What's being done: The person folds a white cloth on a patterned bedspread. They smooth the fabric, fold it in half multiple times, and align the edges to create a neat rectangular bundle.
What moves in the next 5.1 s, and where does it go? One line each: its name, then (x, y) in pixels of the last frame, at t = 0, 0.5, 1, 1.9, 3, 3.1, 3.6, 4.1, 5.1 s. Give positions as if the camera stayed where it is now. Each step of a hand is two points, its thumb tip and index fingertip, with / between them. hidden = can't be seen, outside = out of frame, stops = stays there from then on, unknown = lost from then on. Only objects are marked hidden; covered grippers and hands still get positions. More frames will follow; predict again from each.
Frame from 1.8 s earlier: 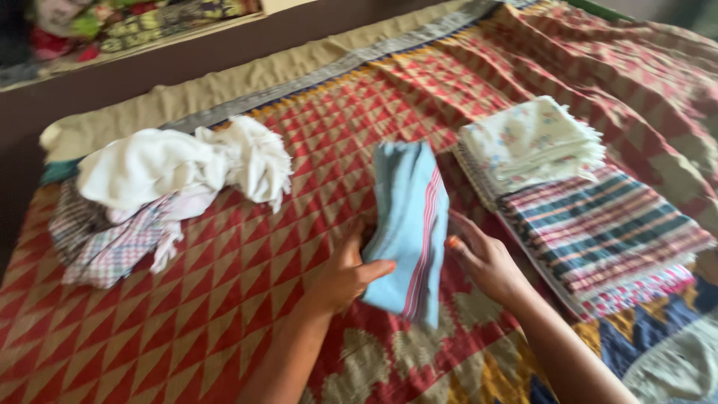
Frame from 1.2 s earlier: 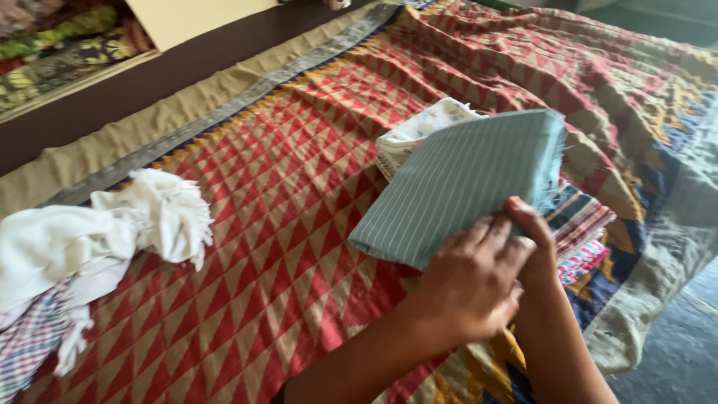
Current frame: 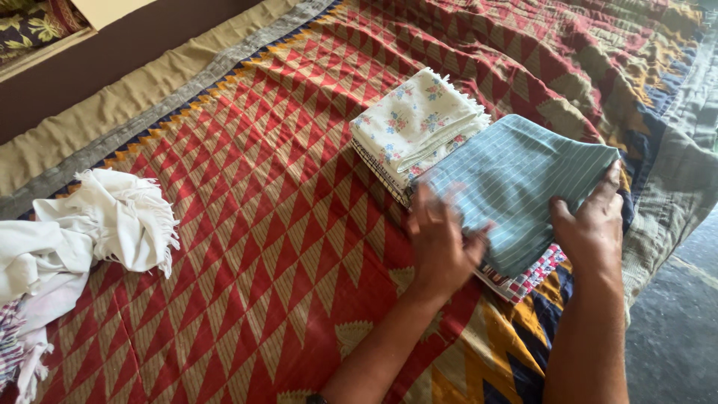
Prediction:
light blue striped cloth: (518, 189) (506, 188) (484, 189) (484, 189) hidden hidden hidden hidden hidden
white fringed cloth: (84, 233) (84, 233) (84, 233) (84, 233) (42, 231) (47, 230) (153, 305) (173, 309) (179, 328)
pale pink cloth: (47, 309) (47, 309) (47, 309) (47, 309) (47, 309) (47, 309) (47, 309) (47, 355) outside
red and white checkered cloth: (9, 342) (9, 342) (9, 342) (9, 342) (9, 342) (9, 342) (9, 342) (9, 342) outside
left hand: (489, 230)/(454, 201) (505, 268)/(513, 239) (432, 327)/(417, 275) (147, 400)/(114, 386) outside outside outside outside/(53, 394) outside
right hand: (553, 198)/(629, 157) (532, 181)/(580, 165) (484, 197)/(528, 161) (320, 334)/(296, 309) outside outside/(7, 273) (164, 364)/(153, 341) (139, 394)/(102, 355) outside

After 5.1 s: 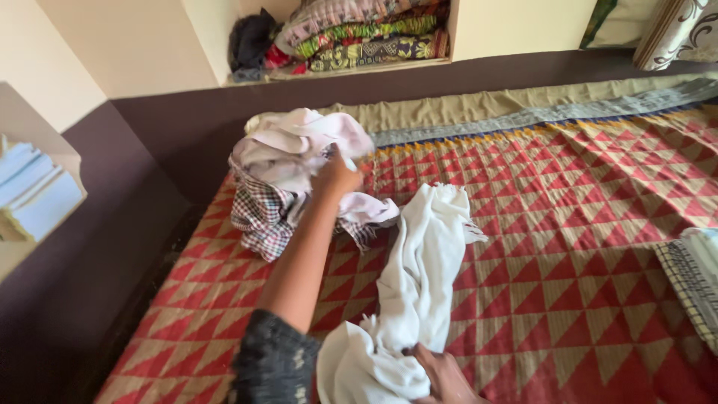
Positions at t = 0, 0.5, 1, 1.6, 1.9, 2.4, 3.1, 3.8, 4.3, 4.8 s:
white fringed cloth: (409, 297) (406, 312) (359, 313) (310, 267) (312, 268) (319, 293) (317, 310) (323, 303) (300, 312) (318, 304)
pale pink cloth: (305, 151) (327, 196) stops
red and white checkered cloth: (264, 213) (226, 212) stops
left hand: (364, 168)/(345, 154) outside/(403, 372) (281, 337)/(302, 318) (364, 287)/(376, 272) (386, 273)/(398, 267) (444, 341)/(436, 340) (438, 390)/(434, 384) (333, 291)/(326, 293) (378, 319)/(370, 313) (325, 320)/(312, 320)
right hand: (415, 384)/(409, 355) (420, 398)/(419, 345) (428, 353)/(425, 338) (425, 362)/(421, 345) (425, 363)/(422, 349) (438, 349)/(441, 316) (517, 308)/(501, 288) (554, 279)/(544, 280) (651, 272)/(609, 272) (665, 282)/(634, 283)

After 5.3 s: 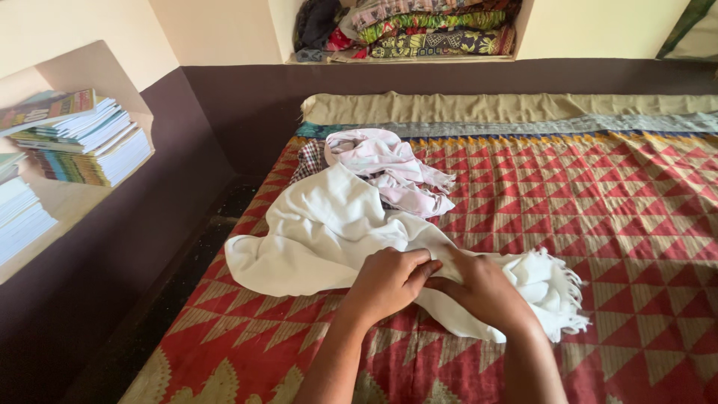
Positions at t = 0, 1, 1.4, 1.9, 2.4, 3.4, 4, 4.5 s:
white fringed cloth: (381, 241) (423, 247) (407, 251) (397, 251) (397, 249) (436, 250) (409, 263) (416, 255)
left hand: (434, 266)/(423, 271) (382, 245)/(392, 231) (399, 267)/(416, 250) (388, 250)/(400, 224) (390, 251)/(390, 238) (340, 233)/(344, 223) (370, 273)/(382, 256) (308, 252)/(318, 228)
right hand: (435, 285)/(436, 254) (578, 226)/(573, 223) (507, 240)/(515, 232) (407, 295)/(413, 251) (426, 260)/(431, 253) (579, 228)/(594, 226) (413, 274)/(416, 264) (460, 259)/(473, 230)

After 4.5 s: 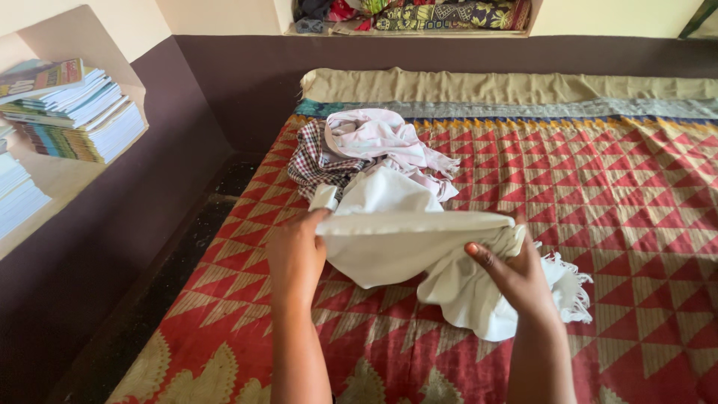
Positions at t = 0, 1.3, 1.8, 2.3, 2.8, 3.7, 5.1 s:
white fringed cloth: (426, 241) (692, 334) (556, 208) (484, 226) (485, 237) (485, 235) (504, 216)
left hand: (314, 235)/(325, 211) (556, 347)/(564, 342) (453, 329)/(465, 327) (438, 339)/(445, 320) (441, 361)/(460, 323) (404, 361)/(436, 341) (494, 260)/(496, 250)
right hand: (472, 247)/(487, 217) (597, 163)/(598, 143) (523, 128)/(509, 125) (519, 221)/(518, 215) (454, 285)/(449, 277) (467, 284)/(471, 278) (519, 248)/(512, 241)

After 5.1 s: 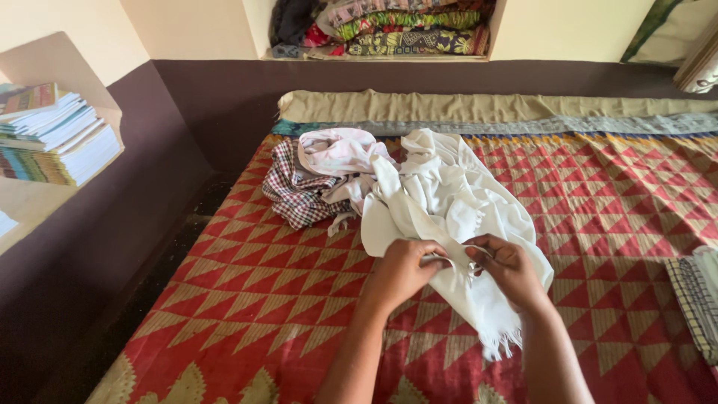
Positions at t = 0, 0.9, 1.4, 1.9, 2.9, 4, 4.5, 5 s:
white fringed cloth: (454, 224) (454, 225) (455, 223) (452, 221) (464, 213) (494, 237) (489, 236) (473, 223)
left hand: (444, 266)/(446, 257) (455, 261)/(454, 246) (454, 261)/(449, 249) (468, 270)/(457, 264) (427, 246)/(438, 238) (449, 270)/(451, 265) (446, 262)/(449, 258) (461, 270)/(461, 258)
right hand: (472, 254)/(465, 249) (470, 258)/(463, 255) (459, 277)/(458, 257) (482, 270)/(477, 255) (584, 272)/(583, 269) (664, 241)/(661, 246) (654, 241)/(646, 238) (472, 276)/(474, 258)

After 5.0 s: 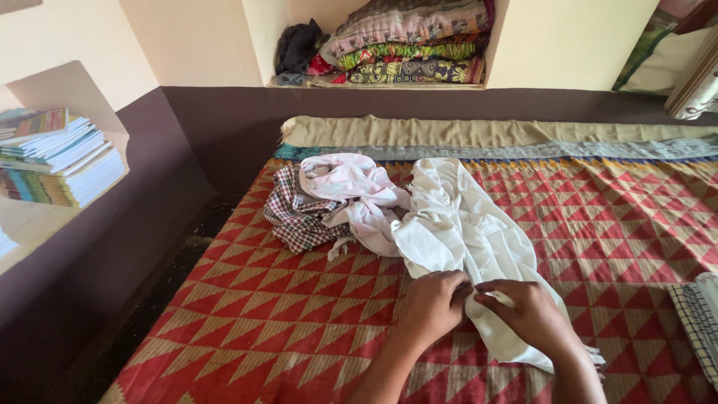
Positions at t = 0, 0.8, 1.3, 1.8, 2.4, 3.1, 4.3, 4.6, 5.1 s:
white fringed cloth: (477, 249) (475, 244) (475, 246) (480, 247) (479, 275) (480, 285) (473, 270) stops
left hand: (466, 296)/(466, 284) (469, 299)/(470, 285) (464, 296)/(468, 283) (441, 274)/(450, 262) (408, 272)/(418, 257) (373, 263)/(377, 254) (481, 305)/(478, 299) (482, 310)/(481, 306) (463, 309)/(456, 298)
right hand: (477, 302)/(478, 284) (479, 303)/(478, 280) (497, 301)/(493, 285) (539, 295)/(541, 283) (583, 343)/(581, 324) (635, 325)/(630, 311) (556, 280)/(565, 269) (559, 285)/(566, 276) (566, 287)/(574, 278)

